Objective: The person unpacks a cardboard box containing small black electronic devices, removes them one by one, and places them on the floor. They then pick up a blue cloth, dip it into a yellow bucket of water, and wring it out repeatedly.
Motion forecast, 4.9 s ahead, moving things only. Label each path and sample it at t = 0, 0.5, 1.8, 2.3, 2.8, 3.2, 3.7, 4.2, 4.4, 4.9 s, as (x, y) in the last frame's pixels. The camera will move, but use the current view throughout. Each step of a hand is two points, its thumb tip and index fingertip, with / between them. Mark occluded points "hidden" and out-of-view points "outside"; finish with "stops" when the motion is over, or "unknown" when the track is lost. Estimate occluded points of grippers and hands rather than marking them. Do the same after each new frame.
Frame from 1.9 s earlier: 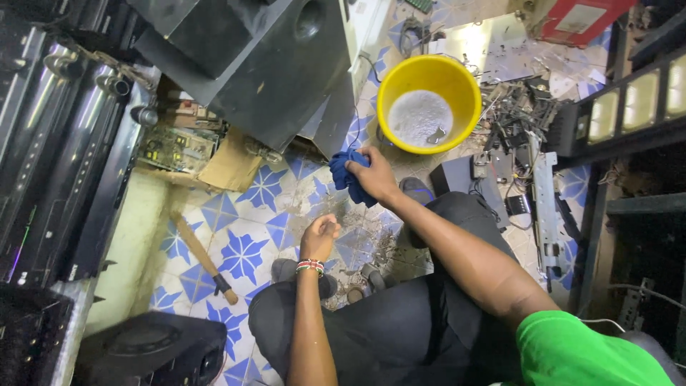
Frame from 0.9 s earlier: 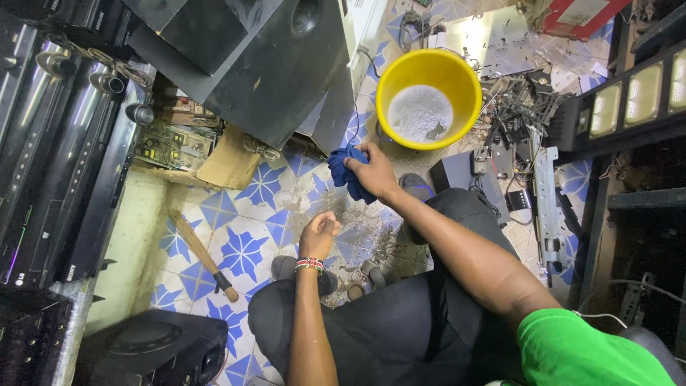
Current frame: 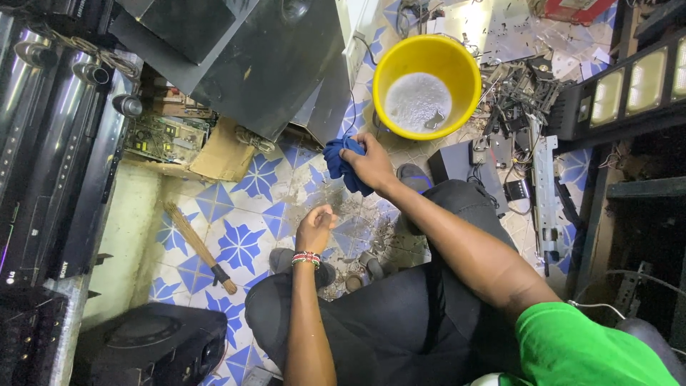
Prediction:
blue cloth: (345, 162) (345, 161) (344, 154) (361, 136) (380, 115) (417, 100) (416, 95) (413, 97) stops
left hand: (330, 215)/(330, 208) (330, 215)/(330, 208) (328, 214)/(330, 207) (331, 201)/(333, 202) (236, 196)/(237, 199) (187, 268)/(189, 261) (185, 261)/(193, 251) (192, 254)/(196, 247) (193, 253)/(195, 245) (193, 249)/(196, 241)

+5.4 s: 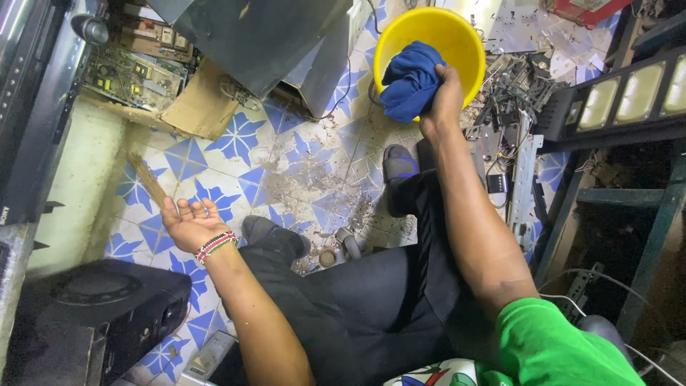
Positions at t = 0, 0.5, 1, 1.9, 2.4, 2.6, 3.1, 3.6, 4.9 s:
blue cloth: (411, 81) (409, 82) (409, 85) (409, 85) (409, 85) (410, 87) (409, 88) (410, 89) (425, 86)
left hand: (163, 211)/(165, 199) (167, 209)/(168, 192) (170, 208)/(170, 190) (171, 206)/(171, 190) (173, 205)/(174, 190) (176, 204)/(175, 189) (178, 201)/(177, 188) (177, 202)/(177, 189) (187, 199)/(189, 183)

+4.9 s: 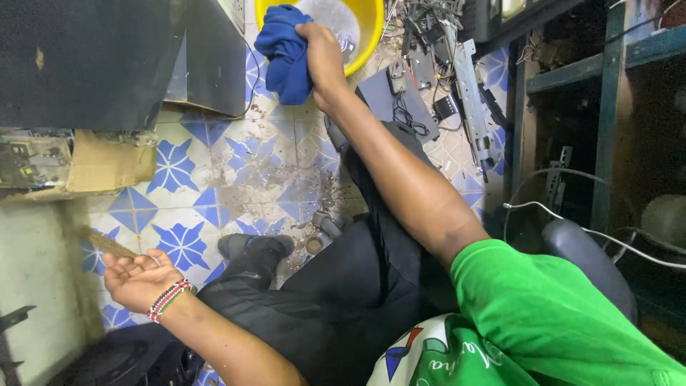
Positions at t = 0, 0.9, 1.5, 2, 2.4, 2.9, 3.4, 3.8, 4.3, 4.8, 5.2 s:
blue cloth: (285, 51) (280, 54) (280, 55) (279, 55) (279, 58) (281, 60) (282, 68) stops
right hand: (305, 29)/(294, 34) (299, 31)/(289, 34) (298, 31)/(287, 31) (299, 32)/(288, 35) (297, 34)/(287, 36) (294, 30)/(296, 31) (301, 45)/(292, 46) stops

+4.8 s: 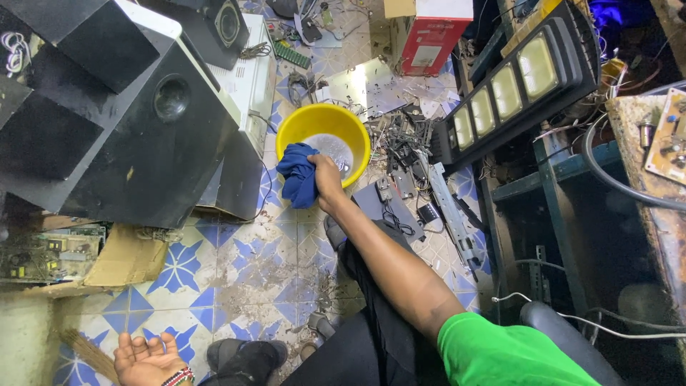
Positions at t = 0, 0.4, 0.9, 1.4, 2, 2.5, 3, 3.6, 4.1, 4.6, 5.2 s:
left hand: (117, 350)/(122, 337) (117, 354)/(121, 336) (117, 353)/(119, 338) (116, 354)/(121, 338) (118, 352)/(123, 334) (120, 351)/(126, 333) (119, 353)/(126, 333) (121, 352)/(127, 334) (143, 334)/(143, 330) (133, 336)/(143, 320) (136, 332)/(145, 317)
right hand: (314, 159)/(308, 160) (315, 160)/(307, 161) (313, 159)/(305, 161) (313, 159)/(305, 160) (312, 159)/(306, 160) (313, 157)/(306, 159) (312, 158)/(306, 158) (313, 159)/(306, 159) (300, 152)/(301, 155) (306, 147)/(310, 150) (306, 147)/(311, 150)

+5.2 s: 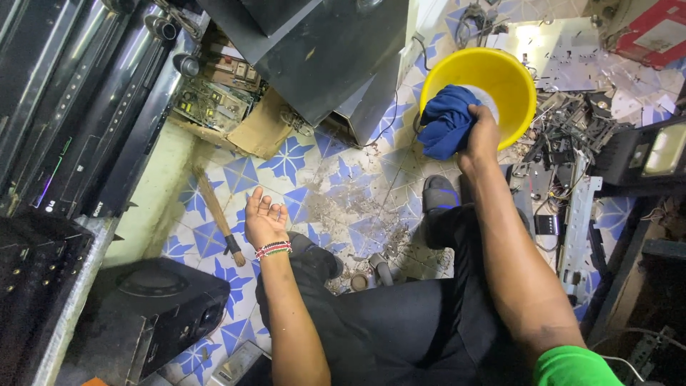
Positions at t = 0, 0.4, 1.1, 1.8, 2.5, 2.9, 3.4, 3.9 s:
right hand: (472, 99)/(472, 105) (472, 102)/(471, 108) (481, 117)/(470, 114) (481, 115)/(471, 111) (478, 116)/(468, 113) (477, 115)/(468, 111) (468, 110)/(466, 110) (470, 110)/(467, 110)

